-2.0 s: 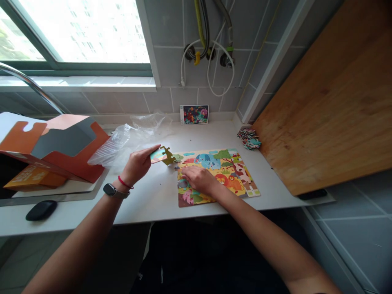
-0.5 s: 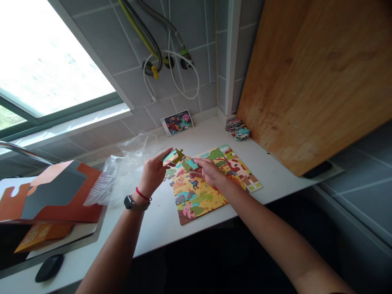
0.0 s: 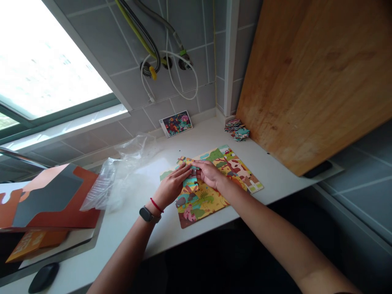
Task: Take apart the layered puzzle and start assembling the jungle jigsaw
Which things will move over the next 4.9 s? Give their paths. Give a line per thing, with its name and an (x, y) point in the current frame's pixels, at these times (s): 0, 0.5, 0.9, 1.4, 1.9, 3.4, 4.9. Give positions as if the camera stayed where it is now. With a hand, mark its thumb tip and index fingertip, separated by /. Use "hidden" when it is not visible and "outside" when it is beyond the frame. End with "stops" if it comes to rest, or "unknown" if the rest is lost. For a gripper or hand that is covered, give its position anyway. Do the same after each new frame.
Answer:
small bunch of jigsaw pieces: (190, 171) (188, 169) (195, 164) (196, 164) (194, 166) (155, 178) (138, 180)
left hand: (181, 179)/(195, 170) (174, 165)/(186, 152) (182, 165)/(175, 151) (184, 162)/(176, 146) (166, 168)/(163, 156) (140, 194)/(141, 181) (165, 180)/(164, 166)
right hand: (191, 161)/(191, 162) (189, 161)/(188, 163) (195, 158)/(198, 155) (195, 161)/(199, 153) (190, 163)/(193, 157) (154, 174)/(153, 165) (179, 171)/(172, 165)

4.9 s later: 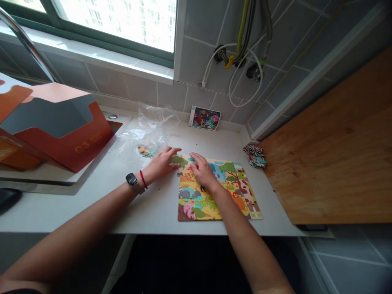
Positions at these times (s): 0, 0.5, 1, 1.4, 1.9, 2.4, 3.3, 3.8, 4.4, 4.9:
jungle animal jigsaw puzzle: (209, 190) (209, 190) (209, 190) (209, 190) (209, 190) (209, 190) (209, 190) (214, 191) (217, 192) (218, 194)
thick stack of jigsaw pieces: (182, 161) (185, 159) (189, 160) (191, 161) (199, 158) (203, 156) (200, 159) (204, 182) (205, 182) (197, 170)
left hand: (176, 165)/(182, 151) (184, 158)/(185, 154) (184, 152)/(189, 155) (189, 165)/(190, 147) (184, 181)/(184, 169) (191, 173)/(187, 164) (192, 176)/(190, 159) (186, 204)/(190, 177) (188, 197)/(194, 178) (190, 184)/(190, 173)
right hand: (192, 164)/(188, 154) (194, 162)/(191, 153) (196, 158)/(197, 152) (191, 161)/(193, 159) (200, 155)/(202, 154) (206, 153)/(206, 153) (204, 155)/(206, 153) (210, 188)/(201, 181) (213, 195)/(207, 186) (205, 172)/(202, 169)

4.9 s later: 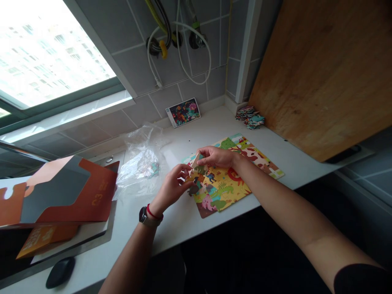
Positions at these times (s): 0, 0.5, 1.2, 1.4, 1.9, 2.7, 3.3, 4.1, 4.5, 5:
thick stack of jigsaw pieces: (194, 166) (193, 161) (206, 145) (203, 146) (207, 139) (210, 139) (213, 135) (229, 119) (231, 128) (230, 131)
left hand: (195, 182)/(191, 172) (177, 161)/(179, 160) (210, 168)/(200, 148) (208, 168)/(199, 150) (207, 168)/(198, 152) (198, 159)/(196, 148) (212, 157)/(207, 155) (210, 160)/(208, 158) (208, 162)/(206, 160) (210, 161)/(204, 162)
right hand: (198, 165)/(198, 163) (193, 157)/(195, 154) (202, 143)/(202, 139) (201, 149)/(199, 140) (203, 141)/(204, 137) (206, 139)/(209, 134) (212, 133)/(214, 132) (225, 119)/(227, 114) (226, 127)/(229, 124) (226, 131)/(228, 127)

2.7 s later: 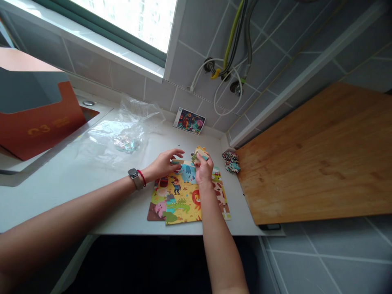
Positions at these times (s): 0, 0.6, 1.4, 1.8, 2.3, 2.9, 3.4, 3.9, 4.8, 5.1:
thick stack of jigsaw pieces: (200, 156) (203, 155) (222, 153) (218, 160) (216, 161) (217, 158) (209, 163) (218, 159) (202, 161) (197, 164)
left hand: (180, 165)/(184, 155) (189, 171)/(186, 167) (186, 172)/(186, 170) (184, 173)/(184, 170) (187, 173)/(182, 170) (193, 163)/(184, 159) (194, 164)/(184, 160) (191, 166)/(184, 162) (193, 160)/(189, 152) (193, 155)/(192, 153)
right hand: (197, 154)/(201, 152) (204, 153)/(205, 153) (220, 150)/(223, 149) (216, 156)/(219, 156) (214, 159)/(217, 157) (214, 157)/(216, 155) (209, 162)/(208, 159) (219, 156)/(219, 155) (205, 164)/(204, 158) (199, 166)/(197, 158)

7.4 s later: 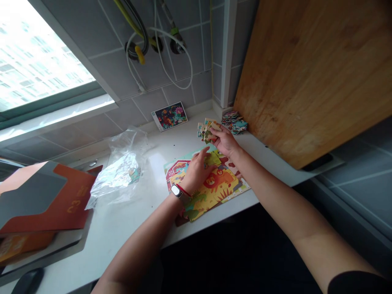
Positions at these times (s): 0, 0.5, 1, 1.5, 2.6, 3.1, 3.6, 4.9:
jungle animal jigsaw puzzle: (207, 184) (207, 184) (207, 184) (207, 184) (197, 187) stops
thick stack of jigsaw pieces: (208, 131) (203, 136) (197, 143) (199, 143) (196, 148) (196, 147) (191, 164) (191, 155)
left hand: (217, 165)/(211, 147) (191, 146)/(186, 137) (185, 146)/(182, 142) (205, 175)/(197, 153) (193, 155)/(187, 152) (175, 143)/(182, 145) (168, 139)/(179, 143) (181, 160)/(180, 158)
right hand: (208, 128)/(213, 125) (206, 132)/(208, 126) (196, 144)/(200, 137) (199, 141)/(199, 137) (196, 149)/(194, 143) (197, 149)/(195, 141) (192, 169)/(189, 161) (192, 158)/(190, 149)

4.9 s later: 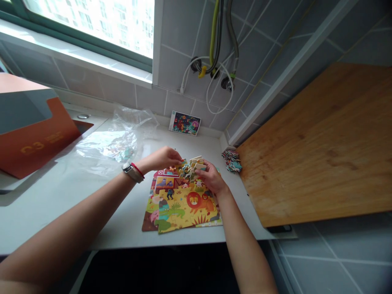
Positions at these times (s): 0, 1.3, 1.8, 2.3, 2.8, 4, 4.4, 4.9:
thick stack of jigsaw pieces: (193, 167) (192, 168) (195, 166) (209, 159) (201, 162) (208, 158) stops
left hand: (182, 167)/(181, 165) (168, 220)/(179, 189) (167, 208)/(178, 188) (186, 177)/(178, 175) (193, 169)/(188, 166) (182, 169)/(184, 165) (184, 173)/(186, 164) (177, 160)/(177, 150)
right hand: (194, 171)/(193, 162) (188, 173)/(189, 164) (189, 172)/(191, 163) (209, 161)/(206, 155) (197, 165)/(195, 160) (208, 156)/(209, 155) stops

